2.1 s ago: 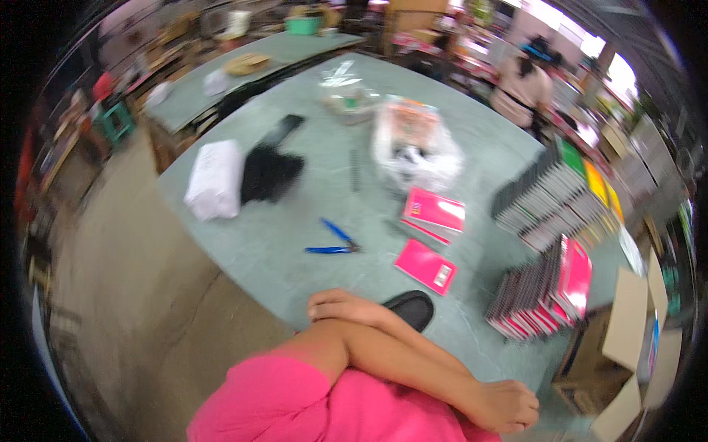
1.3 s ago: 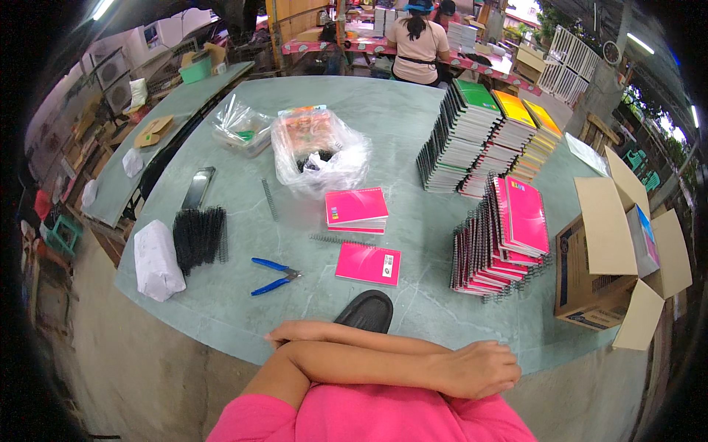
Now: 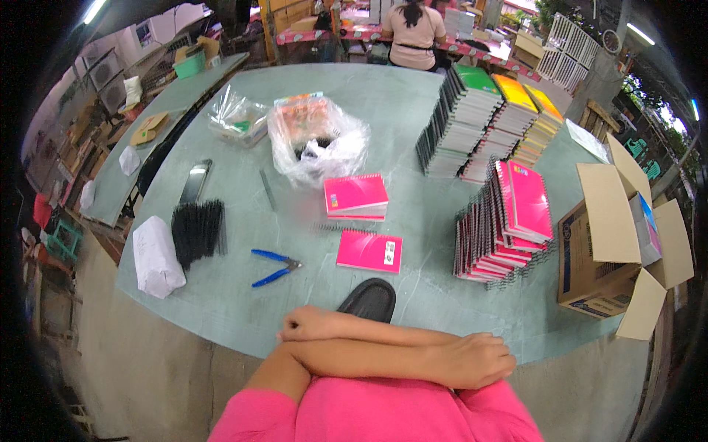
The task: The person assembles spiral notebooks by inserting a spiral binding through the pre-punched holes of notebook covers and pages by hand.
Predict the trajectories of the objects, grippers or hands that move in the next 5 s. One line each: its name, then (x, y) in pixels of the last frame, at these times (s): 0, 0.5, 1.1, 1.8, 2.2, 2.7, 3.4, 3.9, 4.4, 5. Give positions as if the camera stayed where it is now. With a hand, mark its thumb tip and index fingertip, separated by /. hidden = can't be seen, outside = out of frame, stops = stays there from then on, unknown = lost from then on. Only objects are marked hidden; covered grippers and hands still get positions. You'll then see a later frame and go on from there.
black rubber pad: (370, 301) (370, 301) (364, 281) (369, 274) (379, 248) (364, 316) stops
pink notebook: (370, 251) (370, 251) (376, 248) (377, 252) (394, 259) (377, 256) (347, 253) (528, 204) (544, 207) (544, 207)
pink notebook: (355, 192) (355, 192) (355, 192) (355, 192) (355, 192) (355, 192) (355, 192) (355, 192) (356, 189) (384, 268)
black spiral coil: (347, 229) (347, 229) (349, 246) (357, 238) (367, 244) (381, 252) (351, 244) (503, 196) (528, 198) (528, 198)
left hand: (503, 377)/(501, 369) (458, 361)/(465, 352) (356, 276)/(356, 248) (364, 257)/(367, 244) (372, 233)/(369, 217) (372, 258)/(376, 241) (397, 260)/(397, 252) (339, 204)/(336, 180) (337, 204)/(335, 193) (282, 205)/(278, 197)
right hand: (277, 337)/(282, 335) (331, 320)/(321, 328) (387, 254)/(392, 244) (382, 261)/(379, 250) (384, 263)/(377, 254) (386, 260)/(381, 249) (386, 263)/(382, 264) (515, 230)/(520, 201) (511, 255)/(534, 218) (386, 267)/(392, 257)

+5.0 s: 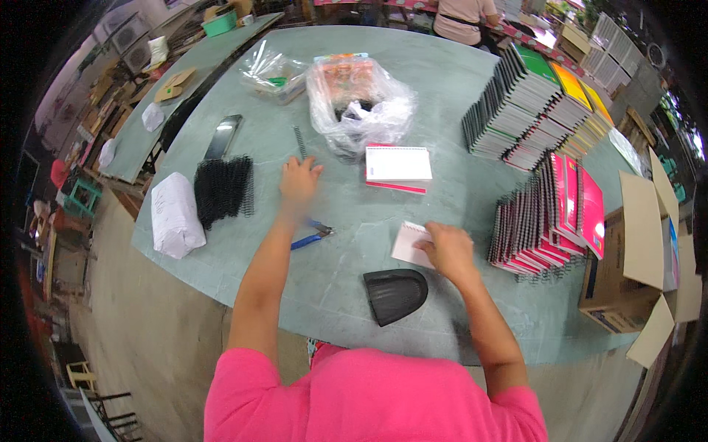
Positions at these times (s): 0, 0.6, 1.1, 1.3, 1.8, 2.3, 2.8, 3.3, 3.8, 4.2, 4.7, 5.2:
black rubber pad: (395, 295) (395, 295) (395, 295) (395, 295) (395, 295) (395, 295) (395, 295) (395, 295) (395, 295) (395, 295) (395, 295) (391, 243)
pink notebook: (418, 244) (409, 224) (417, 241) (416, 237) (412, 234) (415, 232) (415, 233) (430, 238) (437, 235) (424, 233) (430, 230) (420, 226)
pink cover sheet: (398, 164) (398, 164) (385, 124) (382, 147) (386, 152) stops
black spiral coil: (301, 145) hidden hidden hidden (368, 226) (362, 210) (374, 225) (367, 224) (374, 227) (379, 225) (373, 217) (366, 195)
left hand: (314, 167)/(310, 159) (362, 180)/(362, 164) (351, 145)/(354, 140) (355, 176)/(355, 168) (373, 243)/(371, 209) (371, 212)/(372, 199) (386, 225)/(382, 218) (374, 228)/(374, 211) (374, 227)/(371, 223) (378, 228)/(377, 219) (398, 255)/(390, 239) (381, 228)/(390, 207)
right hand: (420, 244)/(427, 233) (424, 228)/(413, 212) (432, 248)/(423, 232) (418, 243)/(414, 232) (408, 236)/(409, 227) (404, 233)/(404, 221) (411, 228)/(404, 217) (384, 229)/(387, 221) (390, 234)/(394, 222) (394, 234)/(401, 223) (398, 225)/(401, 214) (428, 229)/(426, 220)

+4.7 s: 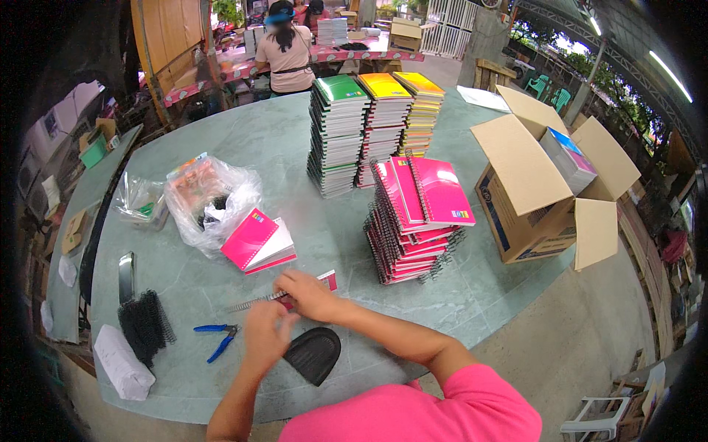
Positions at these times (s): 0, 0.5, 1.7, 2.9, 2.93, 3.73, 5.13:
black rubber pad: (314, 355) (279, 317) (297, 296) (315, 360) stops
pink notebook: (310, 288) (307, 287) (318, 293) (278, 299) (278, 299) (298, 220) (413, 186)
black spiral coil: (261, 301) (248, 285) hidden (273, 294) (274, 293) (294, 193) (439, 178)
left hand: (297, 321)/(284, 312) (269, 308)/(266, 287) (286, 286)/(282, 272) (317, 300)/(319, 292) (316, 300)/(319, 292) (274, 220)/(275, 208) (252, 274)/(244, 257)
right hand: (283, 298)/(279, 288) (312, 287)/(308, 280) (310, 298)/(299, 291) (315, 300)/(309, 298) (314, 300)/(308, 298) (462, 199)/(458, 184) (338, 276)/(318, 289)

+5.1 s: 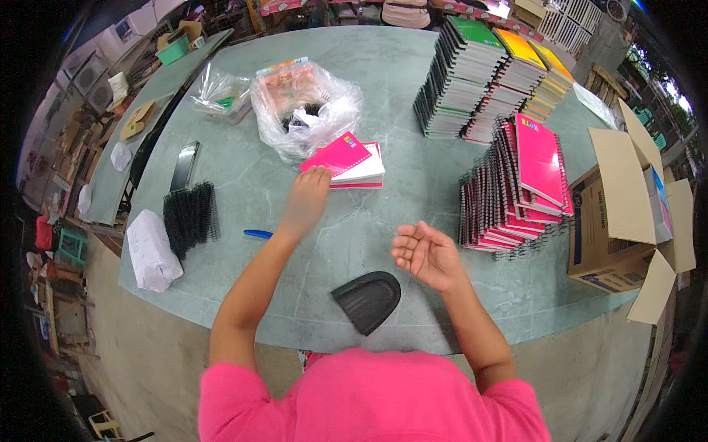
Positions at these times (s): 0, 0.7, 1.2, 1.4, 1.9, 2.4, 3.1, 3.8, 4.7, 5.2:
pink notebook: (363, 167) (411, 207) (357, 230) (365, 223) (359, 223) (395, 223) (386, 226) (404, 225) (382, 221) (376, 226)
pink cover sheet: (337, 156) (346, 207) hidden hidden hidden hidden hidden hidden hidden hidden
black spiral coil: hidden hidden hidden (225, 204) (268, 212) (328, 269) (354, 219) (337, 223) (334, 210) (335, 217)
left hand: (330, 188)/(328, 169) (328, 201)/(332, 195) (235, 210)/(231, 210) (228, 222)/(221, 223) (250, 190)/(236, 172) (360, 242)/(351, 209) (354, 221)/(349, 214) (341, 228)/(337, 223) (373, 273)/(372, 248) (344, 223)/(338, 210)
right hand: (425, 221)/(400, 228) (423, 211)/(419, 204) (389, 228)/(389, 217) (396, 221)/(388, 201) (387, 218)/(388, 210) (368, 224)/(373, 218) (366, 226)/(365, 218) (356, 231)/(357, 220) (394, 222)/(396, 213) (387, 228)/(385, 215)

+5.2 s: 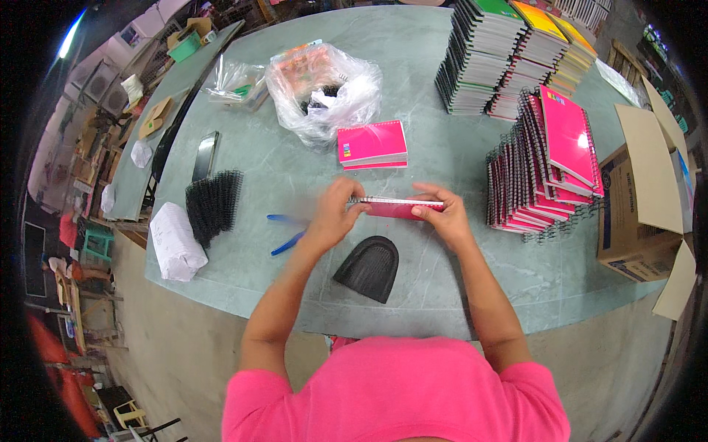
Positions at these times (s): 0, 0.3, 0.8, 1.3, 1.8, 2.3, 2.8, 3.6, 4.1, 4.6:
black rubber pad: (367, 269) (367, 269) (367, 233) (361, 226) (377, 230) (395, 231) (398, 284) (393, 276) stops
pink notebook: (400, 208) (401, 205) (402, 208) (401, 211) (410, 209) (419, 208) (396, 206) (402, 219) (399, 219) (381, 216)
black spiral coil: (358, 200) (360, 195) (350, 200) (315, 193) (352, 192) (369, 189) (387, 197) (397, 204) (380, 202) (373, 201)
left hand: (368, 206)/(362, 192) (370, 207)/(355, 200) (364, 229)/(361, 208) (351, 211)/(351, 193) (369, 209)/(372, 190) (390, 210)/(396, 193) (406, 254)/(410, 239) (405, 208)/(401, 198) (412, 214)/(415, 200) (415, 219)/(422, 208)
right hand: (412, 210)/(411, 196) (411, 212)/(409, 201) (411, 206)/(407, 200) (409, 212)/(407, 202) (410, 213)/(408, 204) (409, 216)/(404, 202) (407, 213)/(401, 201) (412, 213)/(409, 199) (410, 217)/(410, 212) (413, 220)/(413, 217)

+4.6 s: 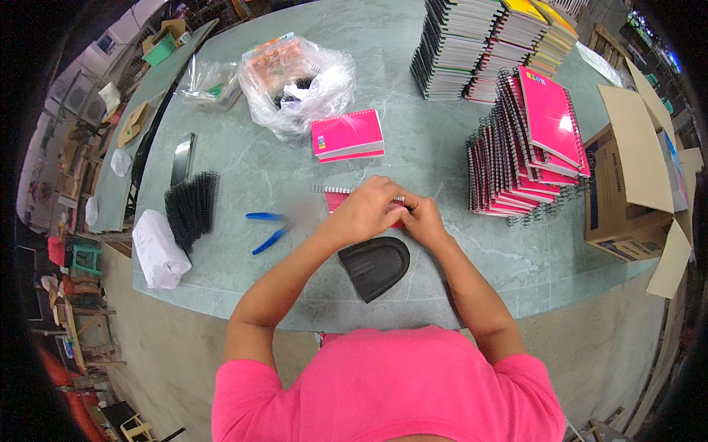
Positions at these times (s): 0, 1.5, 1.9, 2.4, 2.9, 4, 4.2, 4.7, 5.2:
pink notebook: (360, 207) (562, 112) stops
pink notebook: (347, 131) (409, 176) (386, 196) (389, 192) (390, 193) (420, 198) (420, 197) (410, 193) (380, 188)
black spiral coil: (352, 192) (538, 104) stops
black spiral coil: hidden hidden (218, 197) (294, 181) (310, 211) (357, 198) (359, 200) (344, 198) (341, 193)
left hand: (395, 208)/(402, 196) (366, 201)/(365, 191) (225, 220)/(218, 218) (270, 202)/(260, 188) (322, 198)/(332, 178) (362, 204)/(357, 197) (356, 200)/(355, 198) (349, 207)/(342, 197) (341, 196)/(337, 184)
right hand: (393, 209)/(394, 206) (417, 171)/(416, 160) (396, 197)/(396, 190) (377, 190)/(379, 181) (373, 195)/(377, 187) (373, 200)/(375, 196) (372, 204)/(370, 195) (359, 201)/(360, 184) (371, 192)/(370, 183)

